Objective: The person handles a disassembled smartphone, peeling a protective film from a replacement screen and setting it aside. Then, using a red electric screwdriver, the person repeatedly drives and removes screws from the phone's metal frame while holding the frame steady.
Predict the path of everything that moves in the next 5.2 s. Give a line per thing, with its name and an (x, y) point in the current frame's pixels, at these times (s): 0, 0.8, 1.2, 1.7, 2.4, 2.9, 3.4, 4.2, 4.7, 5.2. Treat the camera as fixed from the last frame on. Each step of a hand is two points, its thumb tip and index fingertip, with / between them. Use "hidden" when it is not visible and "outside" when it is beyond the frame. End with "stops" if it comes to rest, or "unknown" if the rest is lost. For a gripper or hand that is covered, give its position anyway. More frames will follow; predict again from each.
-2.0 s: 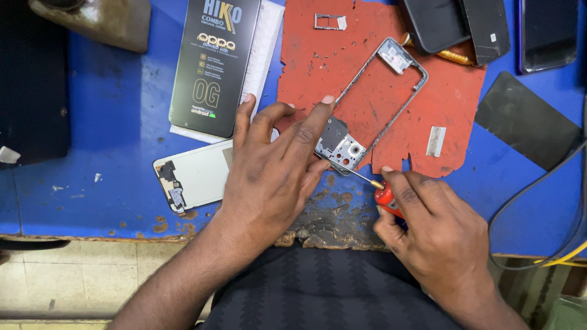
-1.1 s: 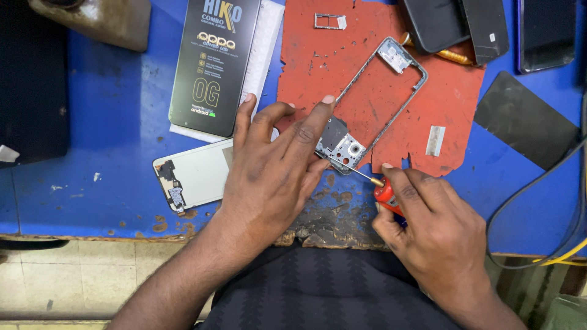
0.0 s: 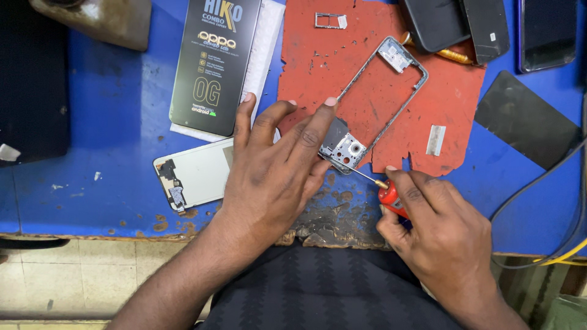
red electric screwdriver: (390, 194) (385, 192) (386, 194) (393, 199) (399, 205) stops
left hand: (326, 166)/(330, 101) (327, 166)/(329, 101) (324, 168)/(334, 122) (323, 168)/(331, 132) stops
right hand: (388, 207)/(393, 170) (382, 205)/(387, 166) (383, 208)/(388, 169) (390, 214)/(396, 175) (395, 222)/(403, 181) (398, 220)/(403, 180) (398, 219)/(406, 181) stops

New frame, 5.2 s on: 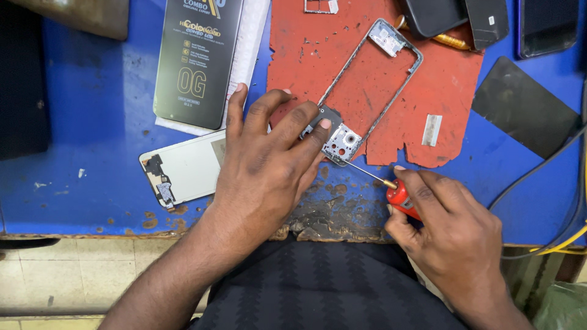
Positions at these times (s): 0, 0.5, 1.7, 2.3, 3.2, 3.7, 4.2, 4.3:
red electric screwdriver: (398, 194) (395, 192) (410, 200) (415, 199) (416, 196) (413, 194) (403, 192) (403, 191)
left hand: (317, 159)/(324, 124) (318, 160)/(324, 126) (317, 161)/(324, 127) (331, 172)/(324, 126) stops
right hand: (397, 207)/(401, 170) (392, 206)/(399, 169) (406, 216)/(412, 176) (412, 214)/(417, 176) (408, 211)/(417, 174) (405, 209)/(413, 172) (399, 207)/(405, 170) (398, 206)/(404, 170)

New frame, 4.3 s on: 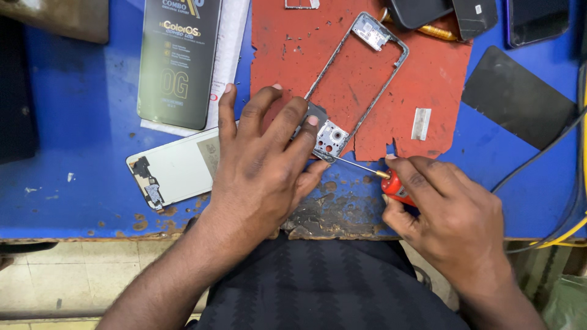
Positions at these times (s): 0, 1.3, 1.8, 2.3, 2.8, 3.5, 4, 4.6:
red electric screwdriver: (393, 184) (411, 197) (399, 195) (426, 184) (424, 199) (400, 214) (334, 244) (329, 279)
left hand: (322, 167)/(311, 127) (328, 170)/(313, 125) (327, 170)/(313, 124) (319, 161)/(313, 122) (392, 205)/(384, 177) (368, 212)/(369, 182) (353, 178)/(372, 199) (384, 207)/(377, 225)
right hand: (390, 199)/(394, 164) (408, 212)/(413, 172) (397, 212)/(400, 168) (417, 207)/(419, 160) (457, 210)/(405, 165) (414, 226)/(408, 214) (466, 223)/(457, 215) (410, 192)/(410, 191)

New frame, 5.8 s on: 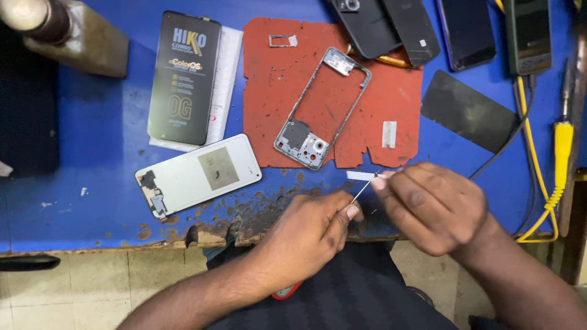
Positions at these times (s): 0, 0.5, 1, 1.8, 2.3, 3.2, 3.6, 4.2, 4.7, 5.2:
red electric screwdriver: (292, 290) (290, 284) (329, 232) (346, 227) (423, 180) (368, 184) (375, 189) (373, 190) (374, 190) (368, 191)
metal phone frame: (323, 109) (323, 109) (323, 109) (323, 109) (323, 109) (323, 109) (312, 100) stops
white-backed phone screen: (199, 176) (199, 176) (199, 176) (199, 176) (199, 170) (141, 176) stops
narrow metal blade: (365, 176) (370, 182) (410, 149) (395, 141) stops
left hand: (353, 208)/(351, 221) (350, 207)/(353, 216) (344, 184)/(364, 196) (186, 152)/(215, 163) (125, 189)/(118, 189) (280, 189)/(268, 145) (304, 170)/(288, 121) stops
right hand: (391, 180)/(388, 176) (395, 191)/(396, 191) (424, 164)/(421, 157) (344, 254)/(341, 213) (430, 195)/(413, 167) (369, 196)/(367, 162) (377, 197)/(375, 169) (377, 194)/(373, 169) (375, 195)/(374, 171) (370, 200)/(368, 168)

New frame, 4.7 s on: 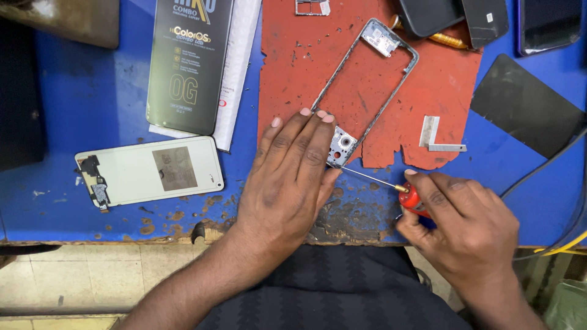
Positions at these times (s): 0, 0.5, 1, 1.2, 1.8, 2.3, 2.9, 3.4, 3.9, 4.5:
red electric screwdriver: (410, 197) (405, 198) (403, 197) (399, 196) (396, 195) (389, 192) (393, 200) (403, 206) (396, 204) (380, 195)
left hand: (335, 174)/(327, 119) (336, 174)/(328, 119) (335, 174)/(327, 116) (335, 174)/(326, 116) (335, 174)/(327, 116) (336, 173)/(327, 115) (337, 173)/(326, 108) (339, 173)/(325, 107) (336, 172)/(323, 106) (336, 171)/(320, 106)
right hand: (410, 202)/(415, 176) (404, 208)/(409, 173) (402, 207)/(408, 173) (398, 207)/(405, 172) (395, 207)/(401, 173) (384, 208)/(392, 170) (390, 216)/(397, 178) (399, 220)/(407, 183) (394, 219)/(401, 179) (379, 211)/(387, 173)

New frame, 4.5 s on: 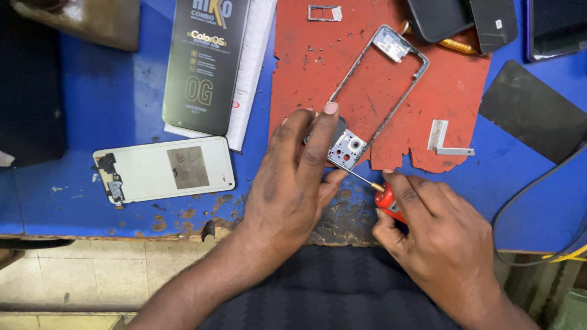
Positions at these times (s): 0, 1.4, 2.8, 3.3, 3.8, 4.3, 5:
red electric screwdriver: (386, 197) (404, 206) (449, 178) (436, 187) (429, 191) (424, 191) (415, 191)
metal phone frame: (370, 97) (372, 97) (350, 128) stops
left hand: (343, 173)/(330, 108) (344, 175)/(328, 106) (320, 176)/(321, 101) (325, 172)/(329, 97) (335, 173)/(332, 98) stops
right hand: (385, 213)/(393, 175) (400, 224)/(410, 181) (449, 191)/(453, 156) (435, 199)/(442, 163) (429, 201)/(433, 166) (427, 200)/(429, 167) (415, 203)/(421, 167)

